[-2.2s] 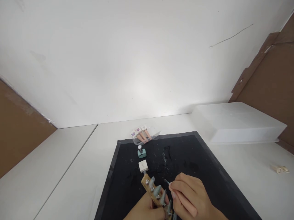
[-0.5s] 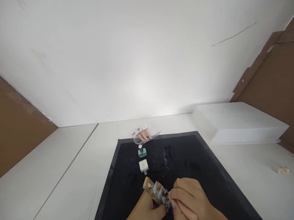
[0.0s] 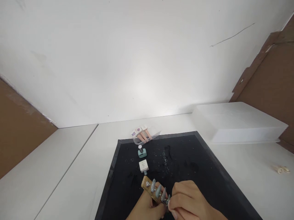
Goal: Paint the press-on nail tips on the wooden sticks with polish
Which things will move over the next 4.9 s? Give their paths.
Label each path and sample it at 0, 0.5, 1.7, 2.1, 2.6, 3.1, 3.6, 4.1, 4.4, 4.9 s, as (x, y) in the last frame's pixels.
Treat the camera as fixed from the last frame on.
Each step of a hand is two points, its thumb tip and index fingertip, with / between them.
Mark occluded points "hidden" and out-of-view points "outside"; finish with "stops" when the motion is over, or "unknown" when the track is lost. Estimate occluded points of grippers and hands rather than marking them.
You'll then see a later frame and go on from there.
pink-handled nail polish brush: (181, 213) (185, 192) (183, 209) (183, 196) (183, 208) (184, 192) (184, 199) (186, 199) (185, 195) (185, 197)
left hand: (168, 207)/(164, 200) (167, 212)/(166, 202) (168, 219)/(164, 205) (168, 219)/(167, 206) (170, 219)/(165, 207) outside/(165, 210) (169, 218)/(165, 207) (170, 219)/(165, 209) outside/(167, 212) (169, 218)/(165, 208)
right hand: (177, 205)/(173, 217) (178, 185)/(175, 193) (173, 202)/(174, 213) (175, 189)/(172, 199) (172, 206)/(172, 213) (176, 184)/(174, 195) (176, 192)/(173, 203) (178, 191)/(175, 202) (177, 185)/(176, 198) (175, 189)/(175, 203)

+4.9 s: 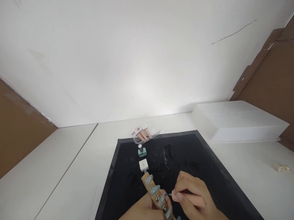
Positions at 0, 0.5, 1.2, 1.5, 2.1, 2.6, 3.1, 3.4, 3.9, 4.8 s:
left hand: outside/(166, 209) outside/(167, 210) outside/(170, 213) outside/(177, 213) outside/(183, 214) outside/(180, 219) outside/(170, 214) (172, 219)/(165, 207) outside/(169, 209) (173, 219)/(169, 208)
right hand: (177, 190)/(177, 204) (177, 192)/(177, 205) (177, 193)/(175, 204) (177, 194)/(175, 204) (176, 194)/(173, 203) (176, 190)/(174, 201) (178, 188)/(176, 200) (178, 195)/(176, 205) (176, 194)/(173, 203) (175, 200)/(174, 210)

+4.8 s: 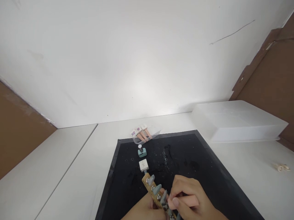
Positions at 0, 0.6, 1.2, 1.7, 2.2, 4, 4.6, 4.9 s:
pink-handled nail polish brush: (183, 202) (185, 187) (181, 197) (185, 196) stops
left hand: (172, 219)/(168, 208) outside/(167, 212) (173, 215)/(170, 207) (173, 215)/(167, 209) (172, 218)/(169, 207) outside/(176, 213) outside/(172, 215) outside/(173, 212)
right hand: (174, 200)/(174, 210) (175, 179)/(178, 195) (172, 192)/(173, 206) (175, 190)/(177, 203) (174, 189)/(177, 202) (173, 192)/(173, 201) (174, 187)/(174, 197) (173, 188)/(174, 198)

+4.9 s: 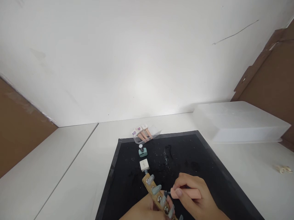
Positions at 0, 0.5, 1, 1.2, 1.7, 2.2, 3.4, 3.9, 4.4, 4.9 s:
pink-handled nail polish brush: (185, 194) (184, 197) (183, 204) (183, 206) (183, 191) (184, 201) (184, 191) (185, 192) (184, 189) (186, 196)
right hand: (175, 188)/(175, 198) (174, 192)/(174, 201) (171, 200)/(171, 209) (171, 206)/(173, 216) (173, 186)/(173, 197) (174, 194)/(174, 205) (173, 183)/(176, 196) (175, 185)/(178, 199) (175, 180)/(178, 195) (176, 187)/(179, 202)

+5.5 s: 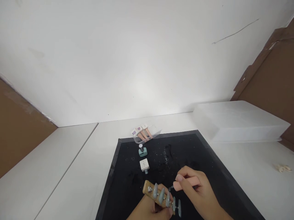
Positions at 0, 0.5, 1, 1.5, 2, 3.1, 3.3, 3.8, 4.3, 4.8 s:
wooden nail stand with press-on tips: (160, 197) (162, 195) (161, 197) (160, 193) (160, 196) (162, 192) (162, 193) (161, 192) (158, 190) (158, 189)
pink-handled nail polish brush: (186, 183) (183, 190) (184, 183) (184, 191) (183, 181) (179, 186) (179, 186) (181, 185) (184, 183) (182, 182)
left hand: (176, 210)/(171, 204) (177, 204)/(168, 202) (177, 207)/(169, 201) (176, 212)/(171, 202) outside/(171, 205) (162, 216)/(168, 203) (163, 218)/(168, 204) (160, 216)/(166, 200) (161, 213)/(165, 196) (173, 203)/(166, 190)
right hand: (177, 174)/(181, 189) (173, 183)/(178, 198) (174, 174)/(178, 190) (174, 186)/(176, 197) (174, 175)/(175, 188) (174, 185)/(175, 189) (173, 186)/(176, 191) (176, 188)/(178, 193) (177, 183)/(181, 192) (176, 180)/(180, 189)

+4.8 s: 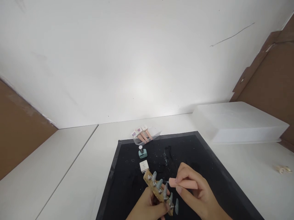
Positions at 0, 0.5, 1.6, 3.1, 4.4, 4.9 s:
wooden nail stand with press-on tips: (159, 191) (156, 187) (159, 187) (161, 195) (162, 194) (164, 195)
left hand: (174, 205)/(167, 192) (166, 188)/(163, 184) (168, 191)/(168, 182) (172, 200)/(170, 187) (173, 199)/(171, 193) (171, 199)/(171, 198)
right hand: (176, 182)/(180, 191) (179, 177)/(181, 192) (180, 174)/(182, 190) stops

